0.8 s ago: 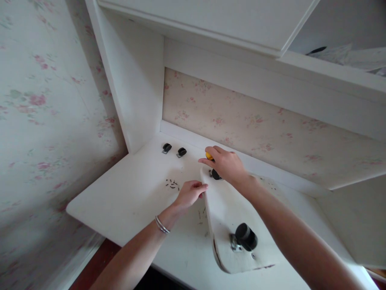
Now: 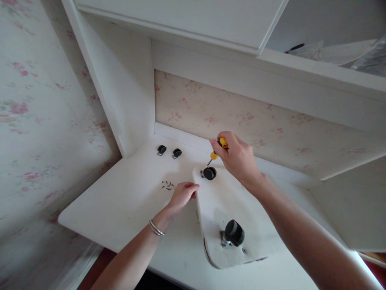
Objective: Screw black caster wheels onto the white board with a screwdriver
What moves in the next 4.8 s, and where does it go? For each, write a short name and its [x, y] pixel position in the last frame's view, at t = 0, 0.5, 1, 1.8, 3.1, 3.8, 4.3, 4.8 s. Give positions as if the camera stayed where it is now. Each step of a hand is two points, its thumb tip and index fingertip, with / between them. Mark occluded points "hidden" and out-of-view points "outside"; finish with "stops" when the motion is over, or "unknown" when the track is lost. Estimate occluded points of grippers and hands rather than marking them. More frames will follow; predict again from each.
yellow and black screwdriver: [217, 151] [215, 161] [203, 160] [203, 160] [236, 162] [226, 151] [227, 150] [234, 152]
white board with rounded corners: [258, 214] [251, 212] [248, 211] [248, 211] [257, 213] [269, 205] [273, 206] [273, 205]
left hand: [199, 187]/[197, 194] [196, 188]/[193, 195] [195, 188]/[193, 196] [195, 186]/[193, 194] [196, 194]/[193, 208] [200, 175]/[195, 185] [200, 177]/[195, 186] [200, 175]/[196, 183]
right hand: [213, 142]/[217, 141] [211, 150]/[214, 149] [199, 150]/[203, 149] [200, 150]/[203, 150] [240, 150]/[242, 150] [226, 139]/[226, 140] [228, 138]/[227, 139] [236, 141]/[234, 142]

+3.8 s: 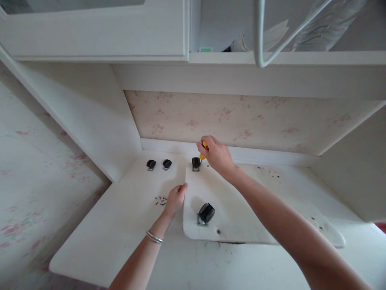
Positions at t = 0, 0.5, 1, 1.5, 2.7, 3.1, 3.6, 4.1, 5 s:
yellow and black screwdriver: [203, 155] [204, 153] [212, 153] [210, 151] [210, 148] [210, 148] [210, 148] [210, 148] hidden
left hand: [188, 184]/[186, 195] [188, 185]/[186, 196] [188, 183]/[187, 193] [191, 169]/[189, 177] [194, 168]/[191, 172] [194, 168]/[192, 172] [195, 167]/[192, 172] [172, 180]/[172, 182] [151, 200]/[153, 204]
right hand: [199, 143]/[201, 144] [201, 142]/[202, 142] [210, 142]/[210, 143] [210, 141]/[211, 141] stops

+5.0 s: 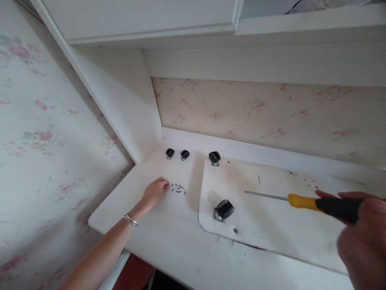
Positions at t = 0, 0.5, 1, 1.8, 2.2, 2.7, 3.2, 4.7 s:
yellow and black screwdriver: hidden hidden [312, 226] [291, 229] [287, 230] [282, 229] [259, 224] [241, 147]
small dark screw: hidden hidden [178, 178] [207, 192] [208, 191] [206, 188] [201, 177] hidden
left hand: [168, 185]/[170, 189] [173, 184]/[174, 188] [180, 181]/[179, 183] [210, 197]/[206, 201] [211, 196]/[206, 197] [211, 194]/[205, 195] [207, 183]/[204, 185] [214, 163]/[209, 165]

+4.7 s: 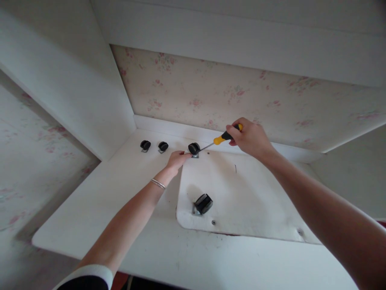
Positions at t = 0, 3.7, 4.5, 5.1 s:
right hand: [228, 127]/[230, 130] [215, 129]/[225, 126] [215, 132]/[220, 127] [226, 134]/[223, 129]

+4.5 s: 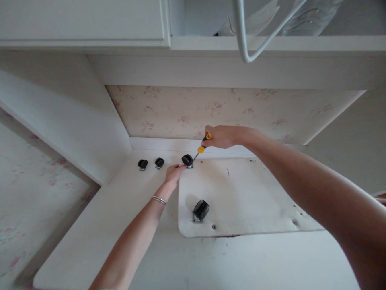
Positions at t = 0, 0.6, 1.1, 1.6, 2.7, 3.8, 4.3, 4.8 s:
right hand: [200, 144]/[205, 138] [211, 143]/[208, 139] [199, 136]/[203, 134] [205, 141]/[205, 138] [197, 136]/[201, 134] [200, 136]/[209, 132] [203, 137]/[207, 137] [199, 132]/[201, 129]

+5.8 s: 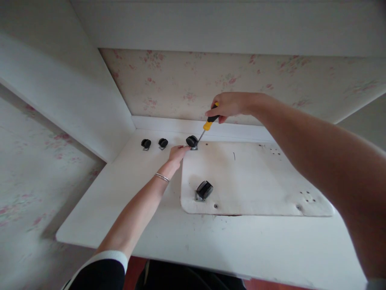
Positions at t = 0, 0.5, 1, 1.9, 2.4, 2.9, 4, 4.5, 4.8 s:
right hand: [204, 115]/[212, 118] [211, 121]/[211, 120] [218, 124]/[207, 114] [203, 118]/[203, 111] [206, 119]/[205, 113] [204, 116]/[209, 113] [204, 116]/[212, 110] [206, 115]/[210, 109] [204, 118]/[210, 111]

